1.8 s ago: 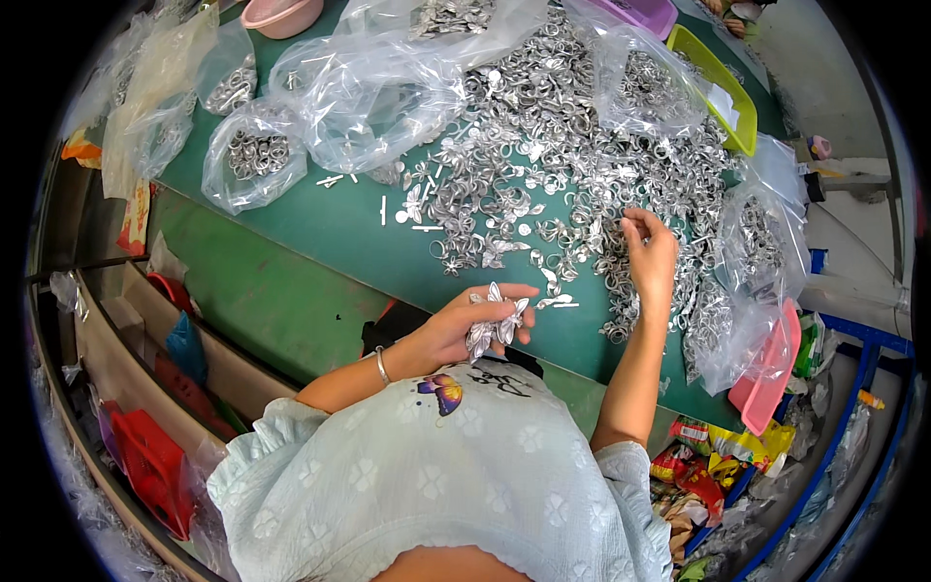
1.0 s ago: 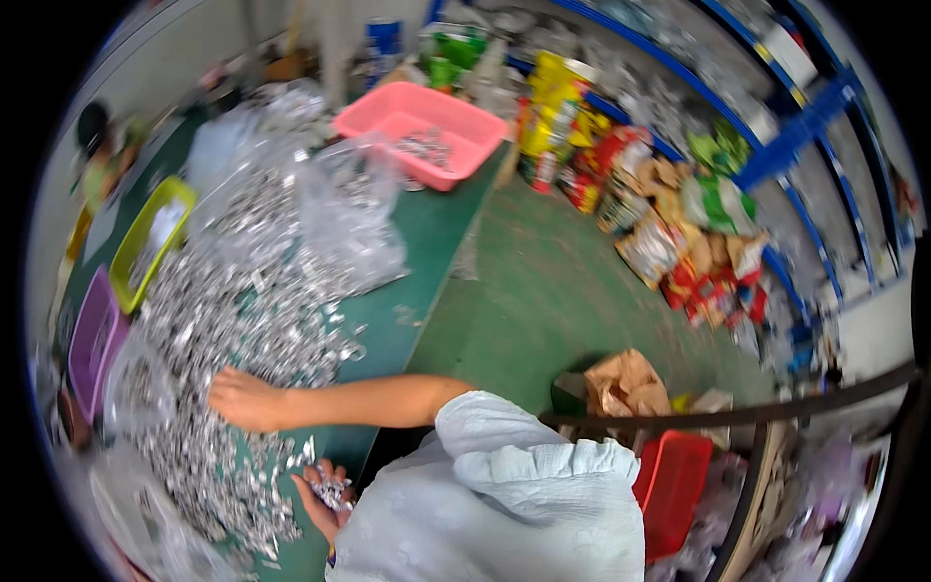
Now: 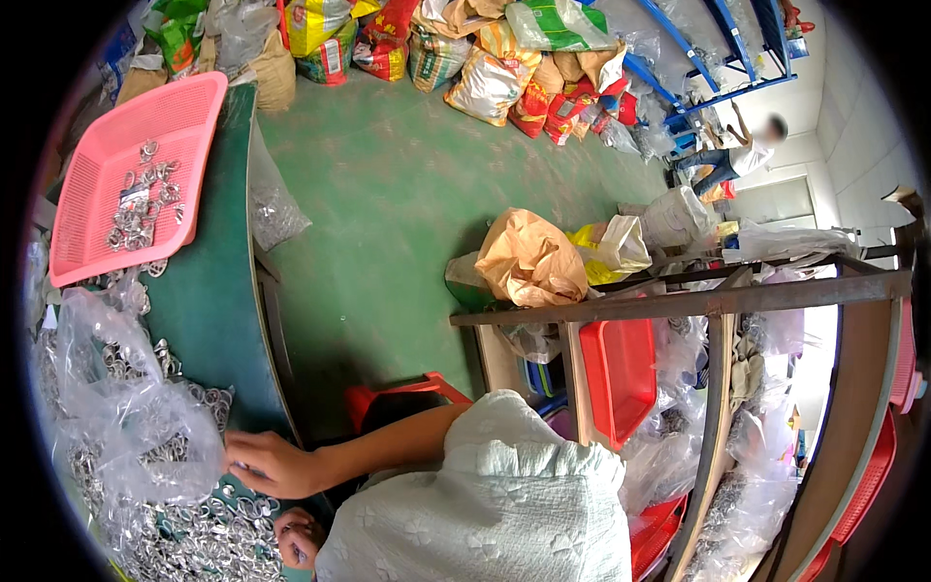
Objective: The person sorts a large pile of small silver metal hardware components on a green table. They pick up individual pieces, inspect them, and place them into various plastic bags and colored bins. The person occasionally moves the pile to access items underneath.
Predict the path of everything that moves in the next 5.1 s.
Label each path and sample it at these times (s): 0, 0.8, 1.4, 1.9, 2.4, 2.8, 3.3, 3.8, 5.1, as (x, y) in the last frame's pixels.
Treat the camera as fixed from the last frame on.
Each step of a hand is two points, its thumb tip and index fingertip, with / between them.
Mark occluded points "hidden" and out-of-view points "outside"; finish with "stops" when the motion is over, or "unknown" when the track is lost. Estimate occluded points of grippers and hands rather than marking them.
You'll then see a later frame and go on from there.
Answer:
bunch of silver leaf-shaped pieces: hidden hidden hidden hidden (325, 546) outside outside outside outside
left hand: (292, 525)/(303, 530) (306, 513)/(299, 509) (305, 485)/(296, 483) (294, 469)/(285, 464) (302, 541)/(317, 533) outside outside outside outside
right hand: (236, 469)/(233, 468) (264, 500)/(235, 479) (166, 223)/(155, 217) (94, 308)/(82, 295) (239, 553)/(204, 550) outside (240, 562)/(231, 561) (232, 548)/(217, 547) (294, 564)/(277, 570)

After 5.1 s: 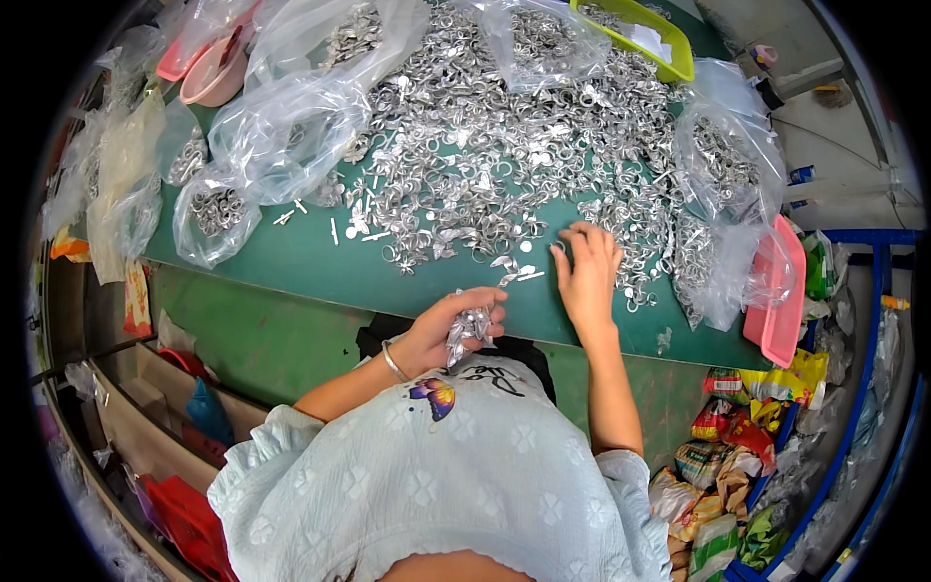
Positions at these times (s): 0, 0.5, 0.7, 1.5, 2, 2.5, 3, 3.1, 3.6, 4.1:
bunch of silver leaf-shaped pieces: (467, 332) (462, 331) (456, 332) (440, 327) (439, 318) (450, 314) (467, 303) (467, 304) (467, 300) (517, 309)
silver ring with round face: hidden hidden hidden hidden hidden (497, 233) (501, 256) (501, 258) (491, 261) (553, 286)
left hand: (488, 289)/(503, 298) (478, 289)/(490, 304) (469, 293)/(481, 306) (443, 285)/(465, 286) (432, 273)/(458, 289) (456, 274)/(474, 270) (478, 261)/(493, 257) (481, 263)/(492, 258) (479, 264)/(485, 265) (530, 277)/(531, 286)
right hand: (553, 254)/(563, 234) (561, 229)/(568, 213) (470, 255)/(469, 222) (473, 243)/(478, 232) (464, 220)/(456, 211) (496, 234)/(491, 217) (509, 258)/(493, 249) (510, 258)/(493, 251) (503, 268)/(493, 255) (562, 308)/(567, 305)

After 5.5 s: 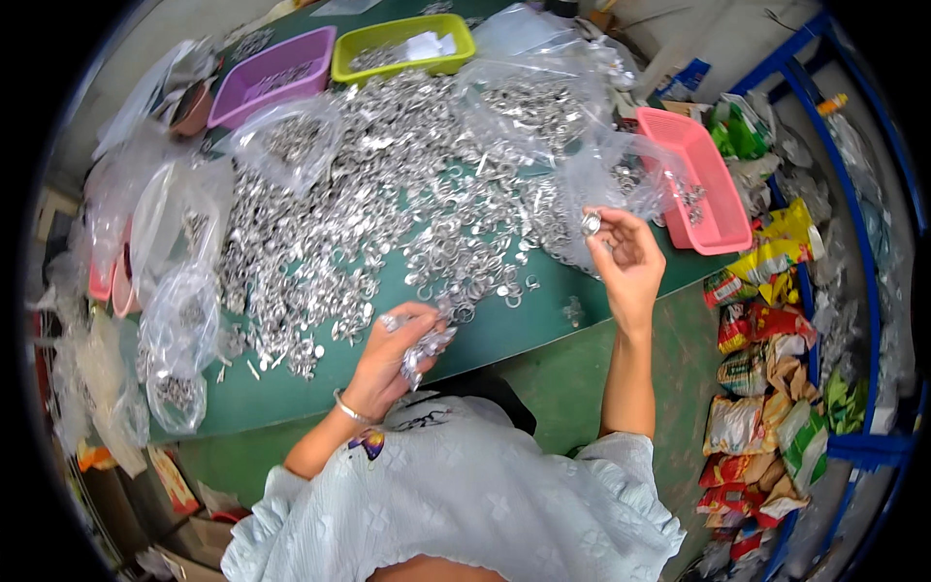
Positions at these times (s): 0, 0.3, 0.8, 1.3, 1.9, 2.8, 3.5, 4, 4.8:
bunch of silver leaf-shaped pieces: (425, 352) (438, 352) (424, 347) (406, 347) (389, 341) (379, 338) (384, 339) (382, 340) (430, 340)
silver ring with round face: (591, 223) (534, 265) (620, 173) hidden hidden hidden hidden hidden hidden
silver ring with broad face: hidden (464, 305) (444, 298) (425, 297) (400, 298) (392, 301) (400, 300) (394, 300) (456, 297)
silver ring with flat face: hidden hidden hidden hidden hidden hidden hidden (626, 167) (484, 285)
left hand: (428, 316)/(432, 317) (445, 309)/(456, 312) (426, 297)/(441, 302) (406, 297)/(425, 304) (383, 296)/(413, 295) (377, 297)/(387, 303) (385, 296)/(395, 304) (379, 297)/(390, 304) (435, 293)/(448, 296)
right hand: (590, 239)/(602, 213) (536, 281)/(542, 246) (618, 190)/(622, 168) (434, 309)/(427, 272) (394, 310)/(386, 290) (620, 170)/(622, 172) (611, 170)/(619, 171) (624, 177)/(627, 172) (508, 303)/(494, 290)

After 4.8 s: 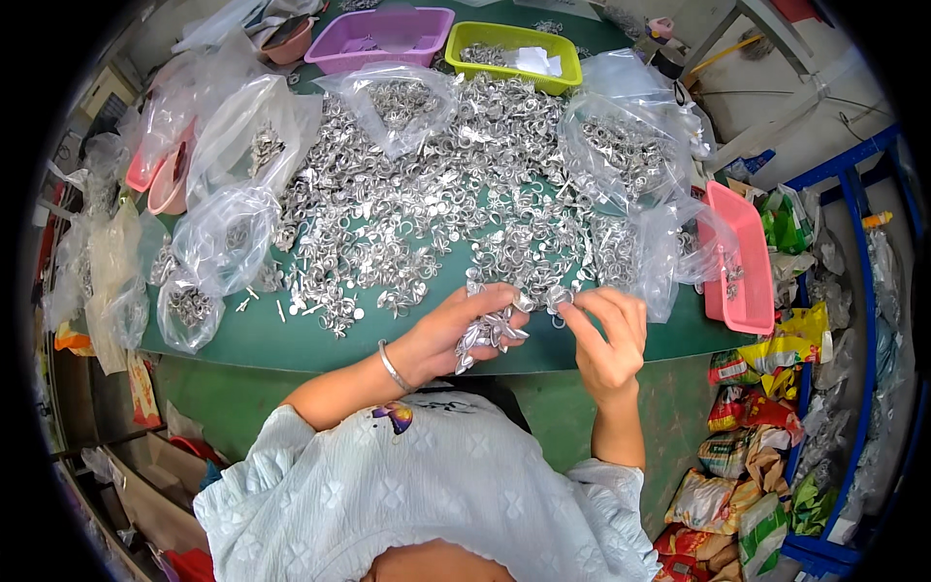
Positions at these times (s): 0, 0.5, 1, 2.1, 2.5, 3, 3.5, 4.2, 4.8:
bunch of silver leaf-shaped pieces: (487, 333) (485, 337) (464, 324) (397, 314) (385, 358) (377, 371) (377, 381) (363, 380) (355, 376)
silver ring with broad face: (524, 301) (522, 305) (500, 287) (399, 48) hidden hidden hidden hidden hidden
silver ring with flat face: (557, 298) (688, 258) hidden hidden hidden hidden hidden hidden hidden
left hand: (507, 292)/(515, 299) (506, 294)/(515, 305) (478, 278)/(489, 297) (400, 273)/(413, 275) (386, 316)/(408, 335) (366, 323)/(402, 357) (374, 350)/(396, 358) (361, 344)/(373, 355) (355, 346)/(361, 342)
right hand: (571, 320)/(567, 305) (684, 263)/(685, 255) (536, 293)/(530, 270) (416, 45)/(411, 38) (412, 277)/(402, 255) (425, 265)/(418, 240) (338, 319)/(310, 288) (392, 246)/(385, 233) (396, 232)/(393, 218)

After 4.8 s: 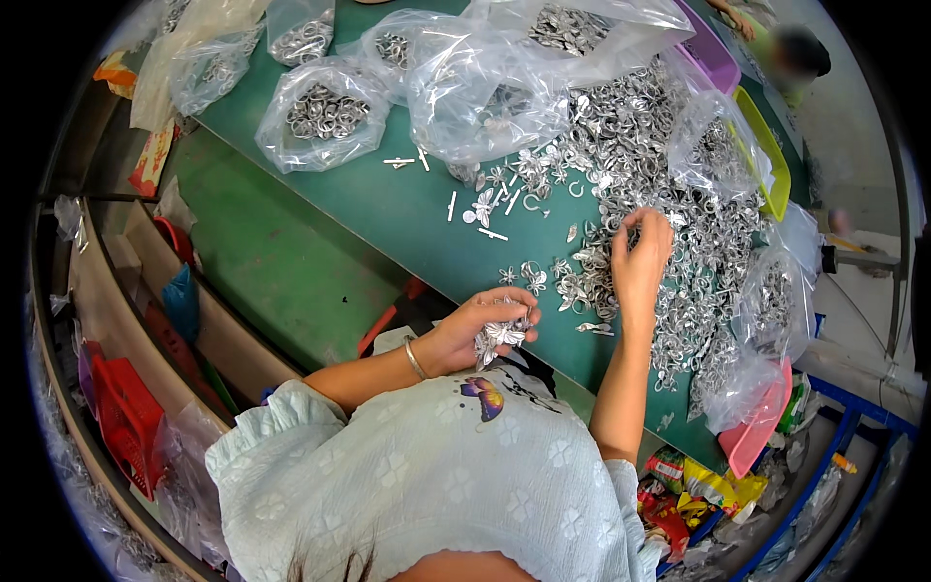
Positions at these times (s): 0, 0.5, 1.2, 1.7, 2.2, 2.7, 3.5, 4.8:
bunch of silver leaf-shaped pieces: (500, 333) (495, 327) (503, 302) (510, 284) (499, 285) (495, 279) (486, 270) (493, 290)
left hand: (522, 306)/(529, 305) (517, 297)/(523, 296) (507, 256)/(529, 271) (508, 236)/(537, 242) (513, 251)/(523, 233) (507, 242)/(515, 225) (486, 235)/(499, 218) (506, 248)/(515, 244)
right hand: (617, 227)/(627, 215) (570, 229)/(570, 221) (581, 169)/(591, 166) (558, 260)/(565, 249) (541, 178)/(554, 166) (560, 175)/(568, 168) (520, 218)/(520, 220) (522, 301)/(533, 271)

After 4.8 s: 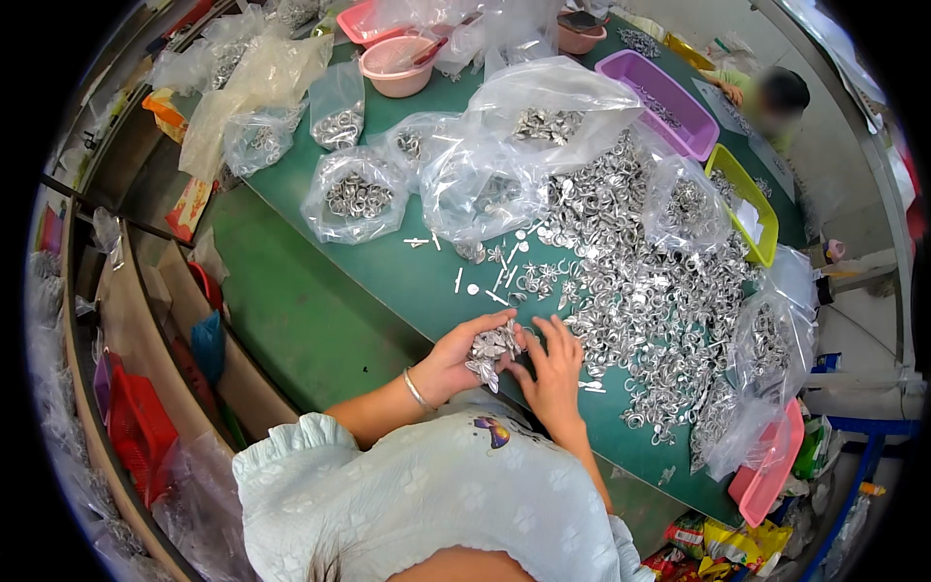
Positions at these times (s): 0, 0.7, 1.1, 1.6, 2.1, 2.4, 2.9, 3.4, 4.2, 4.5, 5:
bunch of silver leaf-shaped pieces: (492, 351) (553, 117) hidden hidden hidden hidden hidden hidden hidden hidden hidden
silver leaf-shaped piece: hidden hidden hidden hidden (611, 338) (597, 352) (543, 377) (513, 336) hidden hidden hidden
small silver ring: hidden hidden hidden hidden hidden hidden hidden (601, 336) (600, 329) (560, 330) (593, 334)
thin silver ring: hidden hidden hidden hidden hidden hidden hidden (561, 333) (539, 328) (524, 346) (536, 322)
left hand: (501, 315)/(510, 311) (564, 118)/(563, 103) (545, 344)/(568, 318) (554, 337)/(565, 327) (574, 351)/(581, 336) (585, 341)/(592, 330) (560, 365)/(574, 353) (532, 341)/(547, 333) (529, 329)/(533, 321) (520, 345)/(522, 337) (530, 323)/(536, 315)
right hand: (518, 362)/(527, 335) (554, 363)/(576, 339) (596, 353)/(604, 342) (628, 344)/(644, 332) (624, 348)/(623, 346) (607, 359)/(606, 353) (621, 327)/(628, 323) (605, 339)/(612, 334) (603, 334)/(596, 333) (564, 338)/(572, 333) (596, 323)/(588, 312)

